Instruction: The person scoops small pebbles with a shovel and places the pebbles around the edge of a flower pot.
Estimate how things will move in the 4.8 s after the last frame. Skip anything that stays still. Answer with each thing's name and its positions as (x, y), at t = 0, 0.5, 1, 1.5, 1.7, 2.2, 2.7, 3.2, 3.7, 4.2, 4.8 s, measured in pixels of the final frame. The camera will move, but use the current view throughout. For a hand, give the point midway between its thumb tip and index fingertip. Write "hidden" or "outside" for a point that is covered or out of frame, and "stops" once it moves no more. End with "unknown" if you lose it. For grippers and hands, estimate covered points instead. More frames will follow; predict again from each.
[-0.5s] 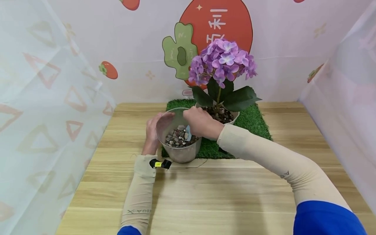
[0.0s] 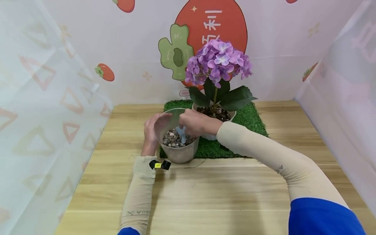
small light blue shovel: (183, 133) (181, 139) (181, 136) (183, 130) (184, 128) (192, 123) (205, 121) (220, 117) (231, 118) (240, 117) (246, 109)
right hand: (178, 132) (180, 137) (182, 135) (186, 129) (188, 127) (197, 123) (211, 120) (225, 117) (236, 119) (244, 117) (246, 109)

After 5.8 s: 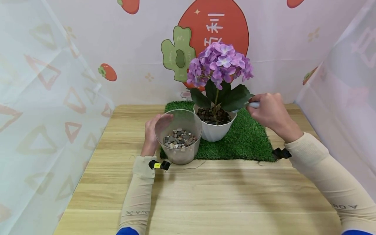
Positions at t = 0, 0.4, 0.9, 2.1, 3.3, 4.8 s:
small light blue shovel: (248, 104) (249, 103) (249, 104) (238, 117) (200, 117) hidden
right hand: (247, 104) (248, 103) (250, 104) (243, 118) (204, 119) (184, 129)

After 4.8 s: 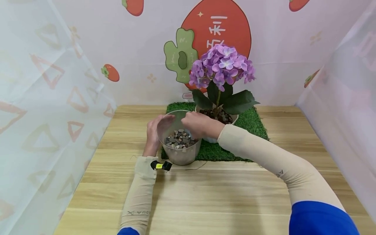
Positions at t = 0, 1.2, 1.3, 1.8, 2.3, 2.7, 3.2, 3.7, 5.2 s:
small light blue shovel: hidden (184, 139) (184, 139) (185, 136) (186, 132) (191, 128) (200, 126) (213, 125) (249, 120)
right hand: (186, 130) (182, 138) (183, 137) (187, 133) (190, 130) (195, 127) (206, 125) (219, 124) (255, 119)

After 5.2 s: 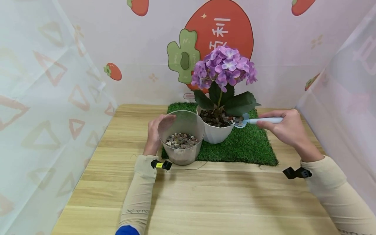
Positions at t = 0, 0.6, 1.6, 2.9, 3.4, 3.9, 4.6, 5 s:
small light blue shovel: (250, 121) (257, 117) (258, 115) (245, 120) (244, 118) (236, 113) (208, 117) (200, 122)
right hand: (256, 120) (261, 117) (260, 113) (247, 116) (247, 115) (240, 111) (209, 114) (197, 122)

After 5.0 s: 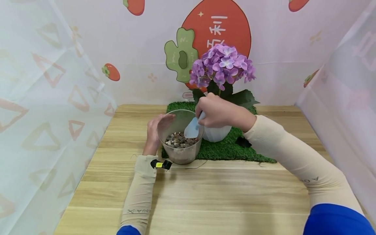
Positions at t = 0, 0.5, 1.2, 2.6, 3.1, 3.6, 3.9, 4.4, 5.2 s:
small light blue shovel: (199, 121) (192, 134) (184, 138) (189, 129) (198, 126) (216, 121) (229, 117) (238, 116) (233, 117)
right hand: (196, 121) (194, 133) (182, 138) (192, 127) (204, 124) (224, 119) (236, 116) (245, 115) (235, 115)

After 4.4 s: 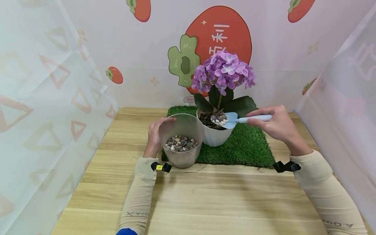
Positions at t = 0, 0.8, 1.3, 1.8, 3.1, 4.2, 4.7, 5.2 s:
small light blue shovel: (239, 120) (233, 121) (234, 119) (239, 117) (278, 116) (288, 128) (284, 134) (281, 139)
right hand: (246, 119) (235, 119) (237, 116) (241, 113) (282, 116) (287, 128) (284, 135) (280, 142)

